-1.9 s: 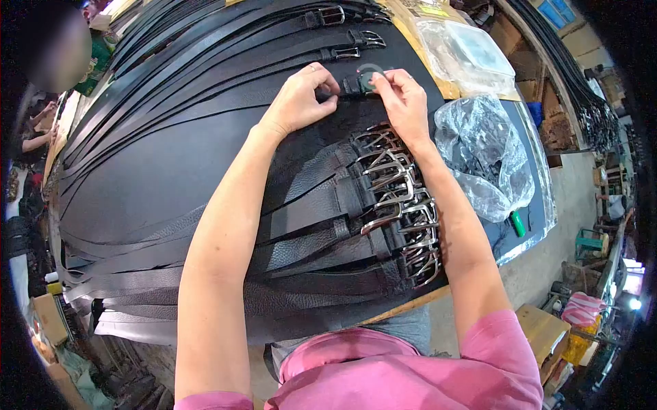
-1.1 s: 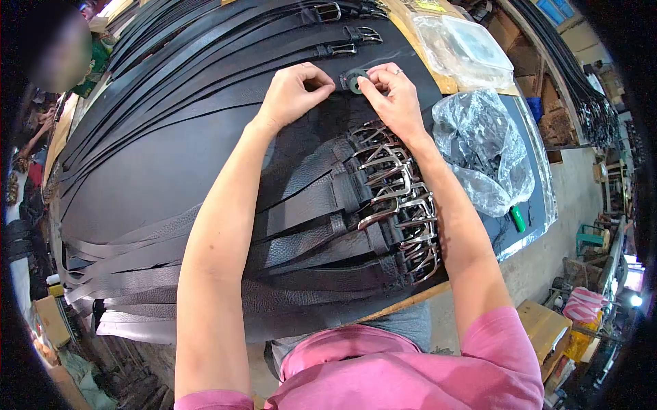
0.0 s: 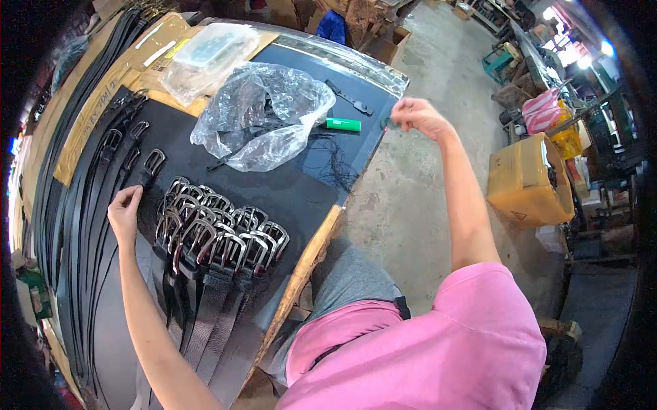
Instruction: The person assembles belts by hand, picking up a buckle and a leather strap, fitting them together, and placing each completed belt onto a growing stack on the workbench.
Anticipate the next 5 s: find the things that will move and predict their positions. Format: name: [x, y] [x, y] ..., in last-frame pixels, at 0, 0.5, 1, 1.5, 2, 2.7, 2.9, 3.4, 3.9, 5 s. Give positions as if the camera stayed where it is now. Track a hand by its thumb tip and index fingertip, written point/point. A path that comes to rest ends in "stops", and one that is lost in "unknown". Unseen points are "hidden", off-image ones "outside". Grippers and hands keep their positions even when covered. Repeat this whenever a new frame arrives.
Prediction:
green incense coil piece: [388, 122] [395, 121] [186, 141] [140, 184] [145, 184] [142, 152] [143, 157] [144, 166] [146, 168] [150, 171]
left hand: [138, 189]/[138, 187] [136, 190]/[134, 190] [133, 197]/[133, 196] [133, 198]/[135, 198] [134, 198]/[136, 197] [136, 174]/[131, 170] [140, 171]/[136, 168] [136, 179]/[135, 178] [136, 177]/[135, 177] [141, 181]/[137, 179]
right hand: [401, 107]/[401, 104] [397, 114]/[398, 114] [188, 134]/[194, 133] [139, 183]/[146, 173] [143, 184]/[148, 173] [141, 147]/[148, 151] [142, 153]/[151, 153] [140, 164]/[150, 158] [142, 166]/[151, 159] [147, 169]/[153, 164]

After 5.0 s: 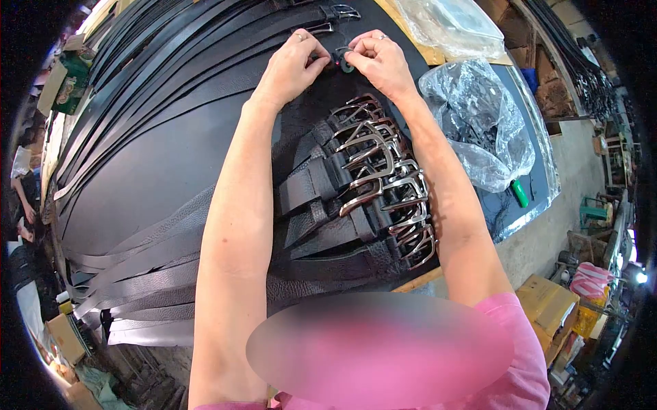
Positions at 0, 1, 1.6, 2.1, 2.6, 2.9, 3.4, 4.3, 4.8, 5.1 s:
green incense coil piece: [346, 61] [345, 60] [342, 55] [320, 55] [322, 57] [321, 57] [349, 30] [355, 50] [342, 77] [343, 78]
left hand: [326, 61]/[322, 54] [312, 52]/[307, 47] [301, 56]/[295, 56] [301, 55]/[297, 58] [303, 52]/[297, 54] [301, 50]/[295, 51] [312, 67]/[302, 50] [330, 73]/[330, 65] [325, 71]/[321, 65] [320, 57]/[318, 54]
right hand: [347, 56]/[355, 59] [348, 57]/[353, 55] [346, 48]/[352, 51] [318, 48]/[333, 50] [318, 49]/[333, 50] [318, 49]/[331, 50] [358, 26]/[356, 33] [367, 44]/[364, 54] [348, 73]/[354, 75] [349, 72]/[355, 74]

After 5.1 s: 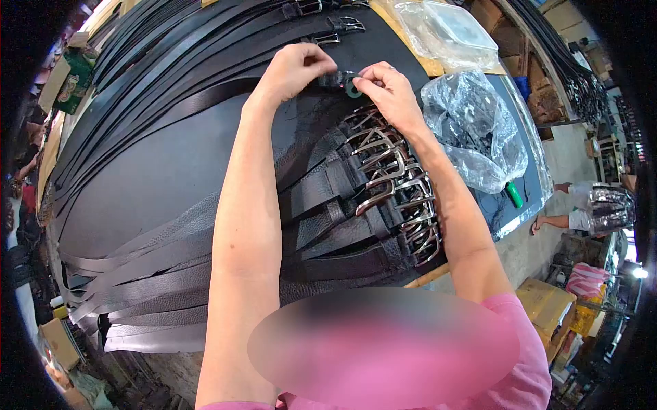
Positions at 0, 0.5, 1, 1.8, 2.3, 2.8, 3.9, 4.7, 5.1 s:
green incense coil piece: [352, 87] [362, 61] [343, 69] [337, 70] [360, 61] [364, 65] [351, 75] [337, 86] [376, 53]
left hand: [331, 66]/[328, 64] [332, 71]/[325, 65] [325, 60]/[318, 62] [324, 59]/[314, 62] [332, 66]/[321, 56] [338, 74]/[329, 67] [339, 74]/[327, 79] [326, 72]/[318, 79] [330, 88]/[337, 63]
right hand: [358, 82]/[363, 84] [369, 56]/[366, 66] [348, 64]/[352, 72] [340, 63]/[345, 72] [369, 55]/[364, 64] [369, 61]/[369, 69] [355, 72]/[362, 73] [339, 82]/[347, 83] [385, 50]/[378, 57]

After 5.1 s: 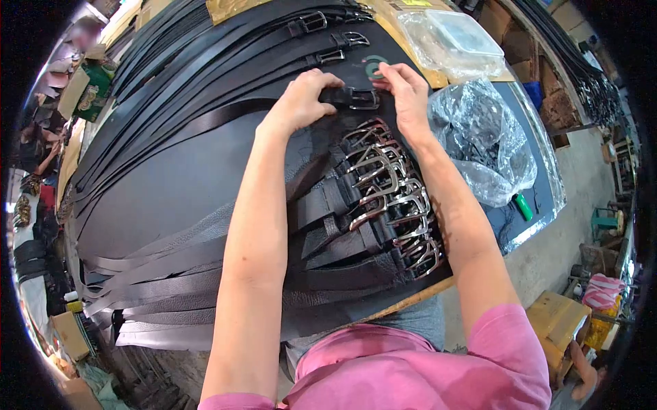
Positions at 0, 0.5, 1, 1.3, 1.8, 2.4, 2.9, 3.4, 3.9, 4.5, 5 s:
green incense coil piece: [375, 69] [373, 62] [359, 73] [363, 69] [400, 49] [368, 73] [362, 79] [348, 100] [366, 79] [363, 82] [359, 84]
black leather belt with buckle: [205, 121] [193, 134] stops
black leather belt with buckle: [201, 100] [188, 105] [192, 111] [197, 111] [205, 118] [203, 121] [202, 120] [210, 117] stops
left hand: [333, 106]/[339, 80] [302, 73]/[297, 63] [305, 83]/[294, 60] [321, 85]/[321, 65] [354, 104]/[346, 72] [339, 103]/[337, 89] [333, 96]/[333, 89] [328, 98]/[325, 95] [325, 73]/[324, 60] [347, 77]/[342, 73] [344, 76]/[340, 73]
right hand: [383, 66]/[377, 73] [382, 62]/[379, 69] [367, 73]/[368, 81] [373, 69]/[371, 79] [410, 52]/[403, 59] [378, 73]/[375, 81] [370, 76]/[370, 86] [351, 95]/[359, 96] [372, 77]/[375, 85] [367, 78]/[372, 82] [364, 81]/[371, 84]

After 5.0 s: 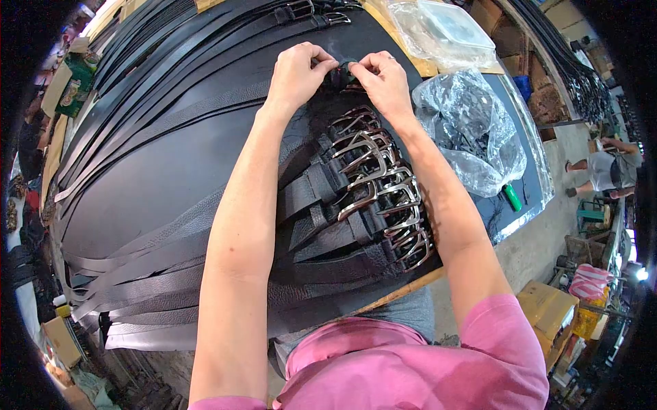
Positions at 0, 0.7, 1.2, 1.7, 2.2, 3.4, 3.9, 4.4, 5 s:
green incense coil piece: [347, 71] [356, 83] [351, 82] [351, 82] [351, 83] [329, 69] [329, 69] [330, 70] [360, 47]
black leather belt with buckle: [193, 109] [193, 109] [193, 109] [193, 109] [193, 109] [193, 109] [193, 109] [193, 109] [169, 119]
left hand: [331, 62]/[327, 58] [333, 76]/[335, 72] [330, 75]/[330, 70] [329, 73]/[330, 69] [330, 74]/[330, 69] [312, 62]/[311, 62] [306, 55]/[302, 55] [291, 58]/[293, 50] [322, 82]/[315, 66]
right hand: [352, 67]/[359, 71] [362, 76]/[366, 79] [356, 77]/[362, 80] [357, 78]/[362, 80] [356, 77]/[362, 80] [331, 63]/[343, 67] [331, 62]/[343, 66] [330, 63]/[342, 68] [371, 43]/[364, 49]

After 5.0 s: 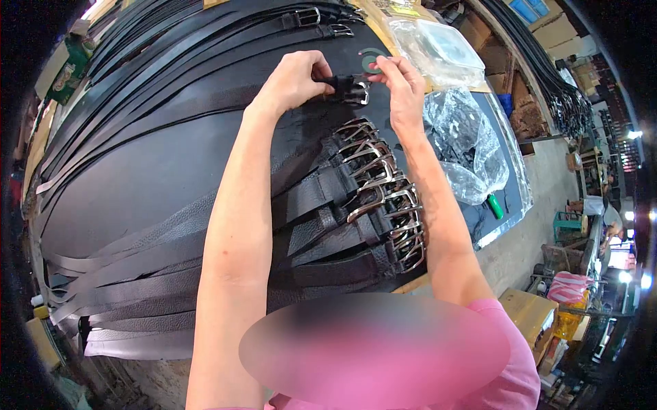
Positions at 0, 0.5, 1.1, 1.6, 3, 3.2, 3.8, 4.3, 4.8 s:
green incense coil piece: [371, 61] [369, 67] [358, 73] [338, 86] [366, 83] [362, 87] [355, 89] [347, 96] [344, 100]
black leather belt with buckle: [188, 106] [185, 105] [182, 116] [181, 112] [234, 102] [240, 103] stops
left hand: [329, 90]/[323, 74] [323, 87]/[325, 74] [337, 79]/[322, 81] [324, 69]/[315, 75] [346, 94]/[330, 86] [344, 90]/[331, 86] [339, 86]/[328, 87] [330, 84]/[320, 88] [327, 85]/[319, 88]
right hand: [382, 59]/[374, 63] [376, 65]/[373, 75] [366, 70]/[362, 82] [345, 83]/[349, 88] [374, 80]/[369, 88] [370, 85]/[368, 91] [362, 86]/[366, 91] [354, 92]/[357, 95] [349, 98]/[354, 101]

